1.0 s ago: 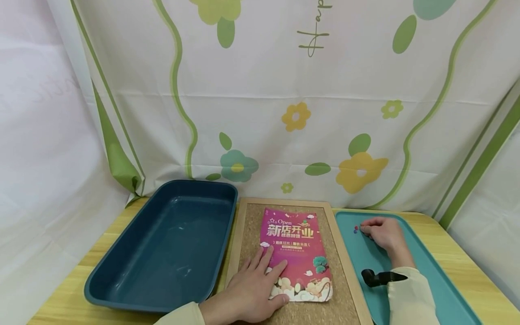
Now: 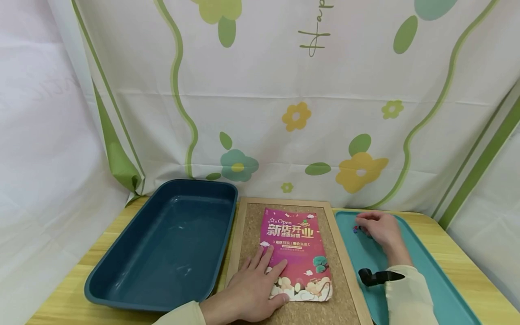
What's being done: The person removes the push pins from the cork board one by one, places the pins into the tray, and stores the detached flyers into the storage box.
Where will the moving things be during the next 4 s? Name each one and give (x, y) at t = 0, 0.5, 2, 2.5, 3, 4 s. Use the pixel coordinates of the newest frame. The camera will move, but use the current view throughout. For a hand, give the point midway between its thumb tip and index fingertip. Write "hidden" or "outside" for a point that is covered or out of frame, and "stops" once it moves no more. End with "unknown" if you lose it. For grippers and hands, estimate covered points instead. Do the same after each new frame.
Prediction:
right hand: (358, 220) (342, 211) (307, 218) (305, 220) stops

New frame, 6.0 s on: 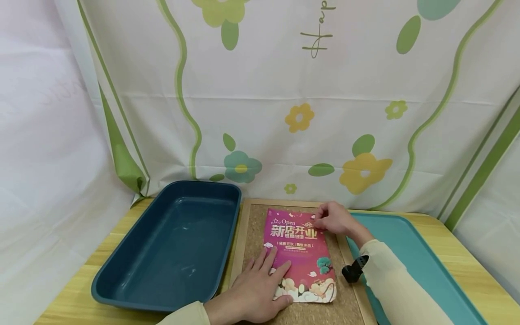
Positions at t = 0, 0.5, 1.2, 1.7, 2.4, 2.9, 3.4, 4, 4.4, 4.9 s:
green push pin: (314, 220) (324, 219) (341, 216) (354, 223) (362, 232) (365, 234) (365, 234) (364, 233) hidden hidden
right hand: (316, 225) (327, 222) (343, 220) (357, 227) (366, 236) (368, 238) (369, 238) (364, 222) (345, 215) (326, 214)

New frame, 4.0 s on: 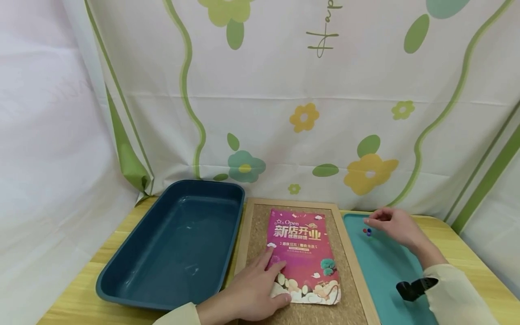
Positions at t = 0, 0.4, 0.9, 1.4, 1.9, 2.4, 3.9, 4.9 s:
pink flyer: (301, 254) (301, 254) (301, 254) (301, 254) (301, 253) (304, 245) (285, 230) (235, 218)
left hand: (291, 285) (284, 278) (275, 257) (270, 257) (264, 260) (270, 262) (251, 238) (196, 223)
right hand: (368, 224) (349, 217) (330, 215) (324, 219) (323, 218) (328, 215) (316, 195) (273, 185)

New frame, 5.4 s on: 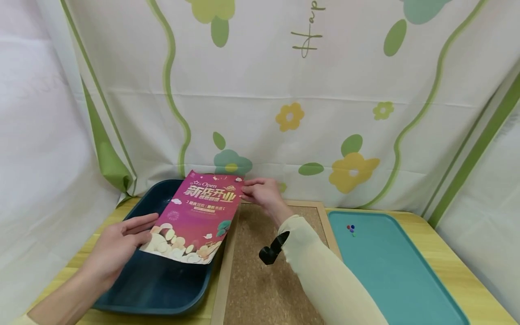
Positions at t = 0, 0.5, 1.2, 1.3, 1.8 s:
pink flyer: (199, 215) (188, 220) (180, 231) (180, 233) hidden
left hand: (150, 223) (141, 230) (136, 242) (137, 243) unknown
right hand: (240, 186) (228, 186) (215, 195) (215, 196) unknown

